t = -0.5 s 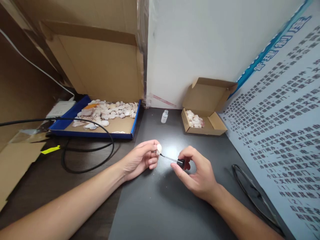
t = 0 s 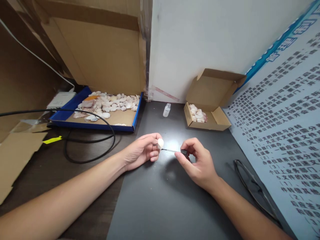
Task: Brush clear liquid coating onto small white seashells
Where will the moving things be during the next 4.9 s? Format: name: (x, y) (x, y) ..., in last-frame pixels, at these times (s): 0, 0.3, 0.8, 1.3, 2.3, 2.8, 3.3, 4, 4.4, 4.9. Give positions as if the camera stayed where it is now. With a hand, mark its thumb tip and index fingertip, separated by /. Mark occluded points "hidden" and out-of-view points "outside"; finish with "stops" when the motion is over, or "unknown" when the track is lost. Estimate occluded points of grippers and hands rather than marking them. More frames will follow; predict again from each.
small white seashell: (161, 143) (161, 144) (162, 144) (161, 147) (163, 149) stops
black cap with applicator brush: (179, 152) (180, 149) (178, 151) (182, 150) (185, 146) (183, 147) (184, 149) (183, 148) (182, 147) (186, 142)
left hand: (161, 143)/(159, 144) (162, 144)/(160, 145) (162, 144)/(159, 144) (162, 146)/(159, 146) (165, 148)/(161, 148) (165, 149)/(161, 149) (163, 149)/(161, 150) (164, 149)/(162, 149) stops
right hand: (175, 153)/(183, 152) (178, 149)/(185, 149) (177, 150)/(183, 151) (178, 148)/(186, 149) (181, 144)/(189, 146) (180, 146)/(188, 146) (179, 148)/(188, 150) (180, 145)/(189, 147) (182, 145)/(190, 147) (187, 144)/(189, 138)

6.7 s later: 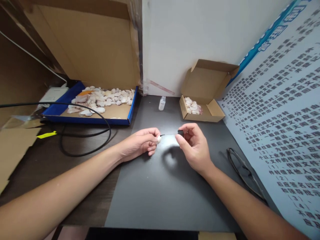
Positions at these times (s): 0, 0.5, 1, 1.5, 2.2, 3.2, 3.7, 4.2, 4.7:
right hand: (177, 135)/(181, 131) (176, 139)/(180, 135) (178, 136)/(179, 134) (177, 133)/(177, 133) (177, 141)/(179, 139) stops

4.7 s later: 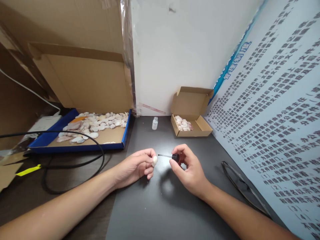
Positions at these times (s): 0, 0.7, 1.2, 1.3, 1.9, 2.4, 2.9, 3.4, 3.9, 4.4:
small white seashell: (154, 160) (154, 160) (155, 162) (154, 161) (155, 161) (154, 162) (153, 158) (157, 157) (155, 141) (152, 139)
black cap with applicator brush: (173, 157) (173, 157) (172, 157) (171, 156) (172, 156) (172, 159) (171, 160) (176, 144) (170, 140) (162, 136)
left hand: (155, 162)/(153, 161) (156, 162)/(154, 161) (156, 162)/(154, 161) (156, 162)/(153, 161) (156, 162)/(153, 161) (155, 162)/(154, 161) (154, 159)/(152, 158) (159, 156)/(155, 156) (158, 141)/(155, 143) (158, 139)/(151, 140)
right hand: (171, 161)/(173, 157) (172, 160)/(176, 157) (171, 158)/(176, 156) (171, 158)/(176, 156) (170, 160)/(174, 157) (171, 161)/(174, 158) (166, 162)/(172, 159) (175, 148)/(181, 148) (167, 144)/(167, 140) (161, 139)/(161, 136)

